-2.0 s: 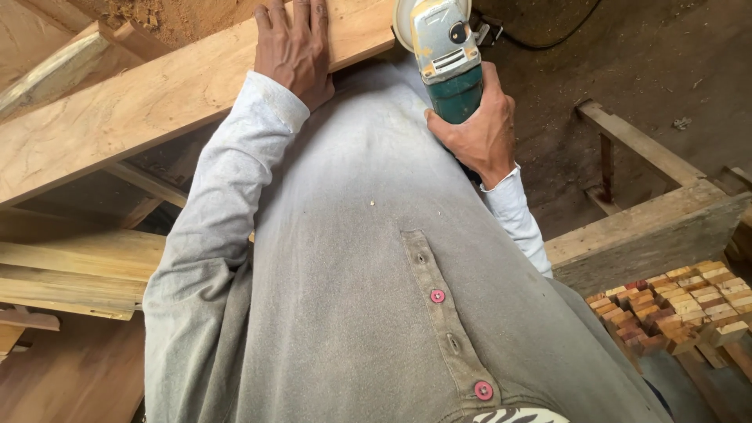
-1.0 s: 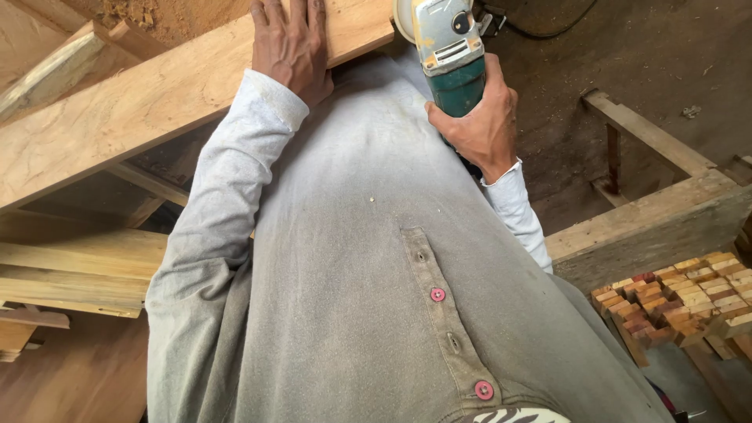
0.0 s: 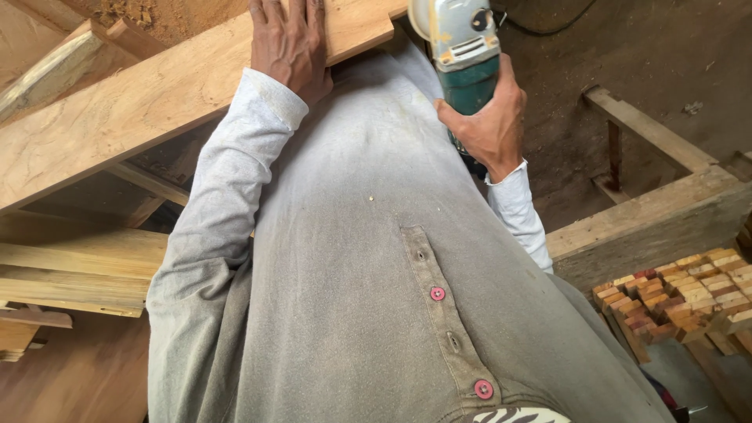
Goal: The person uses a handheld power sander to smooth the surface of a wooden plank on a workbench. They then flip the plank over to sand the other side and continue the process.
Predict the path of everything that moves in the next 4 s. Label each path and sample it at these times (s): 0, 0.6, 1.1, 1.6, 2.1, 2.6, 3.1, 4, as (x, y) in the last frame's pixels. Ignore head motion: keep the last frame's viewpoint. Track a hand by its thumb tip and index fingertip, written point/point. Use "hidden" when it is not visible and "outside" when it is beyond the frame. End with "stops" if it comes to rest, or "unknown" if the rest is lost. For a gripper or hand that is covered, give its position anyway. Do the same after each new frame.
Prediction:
green and silver handheld power sander: (466, 66) (465, 65) (448, 63) (466, 62) (457, 67) (461, 76) (447, 77) (453, 44)
long wooden plank with notched tenon ends: (153, 101) (143, 99) (138, 99) (141, 100) (150, 99) (158, 108) (157, 108) (143, 82)
left hand: (326, 67)/outside (319, 63)/outside (316, 60)/(307, 5) (316, 60)/(307, 3) (319, 64)/outside (328, 61)/(317, 2) (332, 67)/outside (318, 28)/outside
right hand: (436, 99)/(474, 65) (435, 98)/(475, 67) (424, 96)/(464, 62) (435, 94)/(474, 60) (431, 100)/(468, 71) (435, 107)/(473, 77) (426, 109)/(462, 77) (428, 81)/(462, 54)

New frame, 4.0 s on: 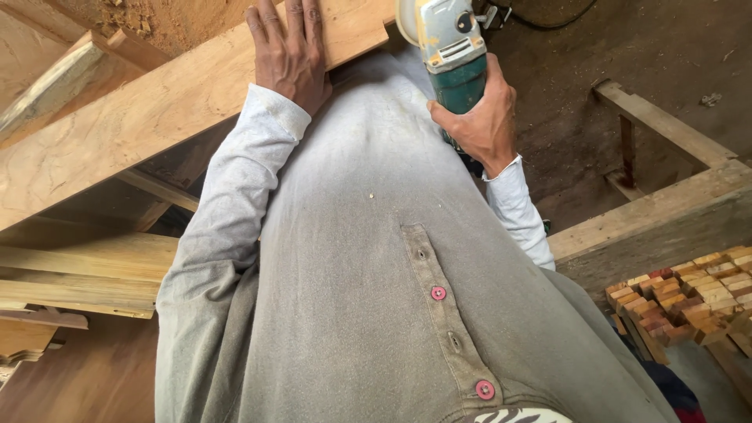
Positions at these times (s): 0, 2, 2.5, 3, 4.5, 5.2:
green and silver handheld power sander: (455, 66) hidden hidden outside (432, 2) (424, 3)
long wooden plank with notched tenon ends: (153, 115) hidden hidden (41, 115) (110, 96) (100, 97)

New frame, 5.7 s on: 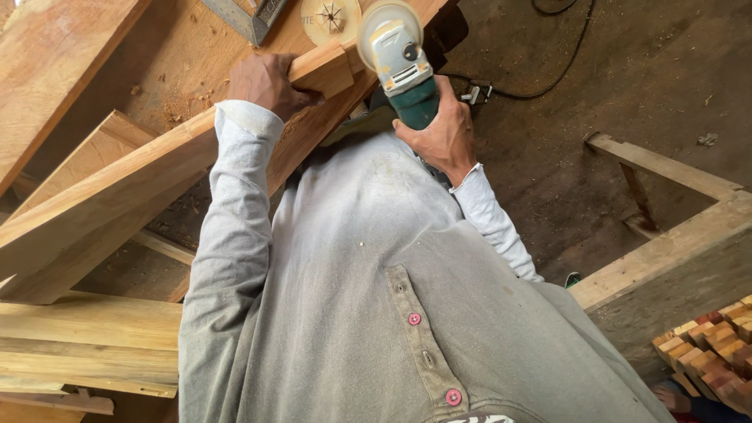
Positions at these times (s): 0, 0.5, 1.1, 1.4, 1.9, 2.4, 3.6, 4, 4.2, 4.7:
green and silver handheld power sander: (410, 88) (403, 88) (404, 93) (413, 93) (398, 95) (426, 96) (411, 97) (414, 86) (403, 80) (392, 79)
long wooden plank with notched tenon ends: (135, 182) (123, 189) (120, 188) (125, 188) (125, 188) (138, 190) (138, 193) (126, 175) (114, 175) (112, 181)
left hand: (325, 96)/(294, 86) (326, 99)/(292, 83) (327, 99)/(299, 77) (325, 98)/(303, 70) (326, 98)/(294, 83) (318, 100)/(293, 90) (333, 98)/(294, 97) (323, 97)/(292, 72) stops
right hand: (396, 121)/(421, 89) (390, 121)/(414, 92) (391, 124)/(414, 92) (396, 124)/(422, 96) (387, 126)/(410, 93) (407, 129)/(434, 105) (396, 131)/(421, 106) (396, 120)/(425, 96) (388, 115)/(413, 88) (381, 112)/(406, 81)

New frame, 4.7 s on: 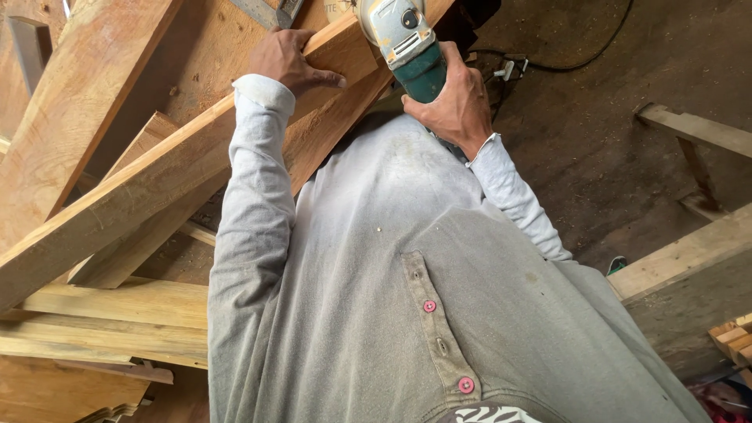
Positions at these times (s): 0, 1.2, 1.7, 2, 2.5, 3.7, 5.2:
green and silver handheld power sander: (415, 59) (428, 65) (437, 70) (498, 70) (563, 89) (498, 151) (310, 243)
long wooden plank with notched tenon ends: (153, 176) (173, 174) (181, 184) (189, 184) (216, 211) (230, 170) (312, 123)
left hand: (349, 87)/(312, 63) (345, 87)/(319, 64) (351, 85)/(322, 67) (342, 98)/(335, 58) (371, 128)/(369, 76) (205, 230)/(158, 194) (306, 296)/(298, 261)
right hand: (403, 95)/(429, 61) (414, 105)/(439, 77) (422, 111)/(445, 80) (467, 108)/(491, 85) (528, 115)/(548, 104) (474, 163)/(493, 156) (315, 267)/(314, 245)

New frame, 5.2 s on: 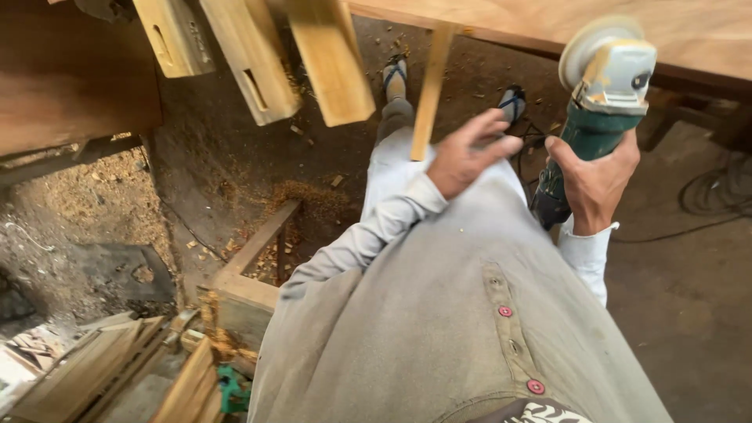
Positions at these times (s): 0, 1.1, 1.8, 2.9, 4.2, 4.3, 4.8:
green and silver handheld power sander: (602, 115) (294, 9) outside (376, 28) (492, 40) (481, 35) (406, 8)
left hand: (511, 145)/(498, 108) (281, 27)/(308, 32) (271, 15)/(296, 15) (369, 48)/(379, 40) (481, 59)/(479, 71) (470, 52)/(472, 61) (396, 28)/(404, 39)
right hand: (551, 136)/(587, 121) (282, 48)/(310, 24) (276, 43)/(303, 10) (353, 64)/(387, 42) (451, 65)/(488, 42) (440, 60)/(478, 36) (377, 42)/(411, 24)

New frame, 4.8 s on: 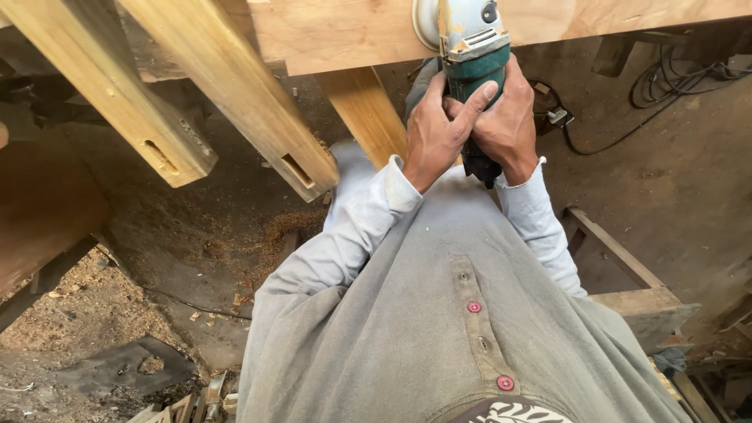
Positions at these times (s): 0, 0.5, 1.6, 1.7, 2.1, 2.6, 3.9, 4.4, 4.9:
green and silver handheld power sander: (475, 59) (408, 59) (449, 50) (479, 49) (668, 92) (727, 121) (651, 22) (707, 20) outside
long wooden plank with notched tenon ends: (546, 18) (546, 18) (546, 18) (546, 18) (566, 12) (628, 3) (655, 1) stops
left hand: (489, 89)/(467, 84) (421, 92)/(409, 77) (478, 75)/(460, 63) (508, 75)/(487, 64) (437, 64)/outside (520, 43)/outside (688, 38)/(639, 39) (748, 32)/(691, 34) outside/(733, 37)
right hand: (448, 98)/(477, 71) (388, 104)/(412, 62) (446, 94)/(467, 60) (474, 94)/(494, 58) (639, 119)/(666, 86) (689, 138)/(715, 118) (640, 62)/(665, 28) (692, 55)/(724, 26) (741, 49)/outside

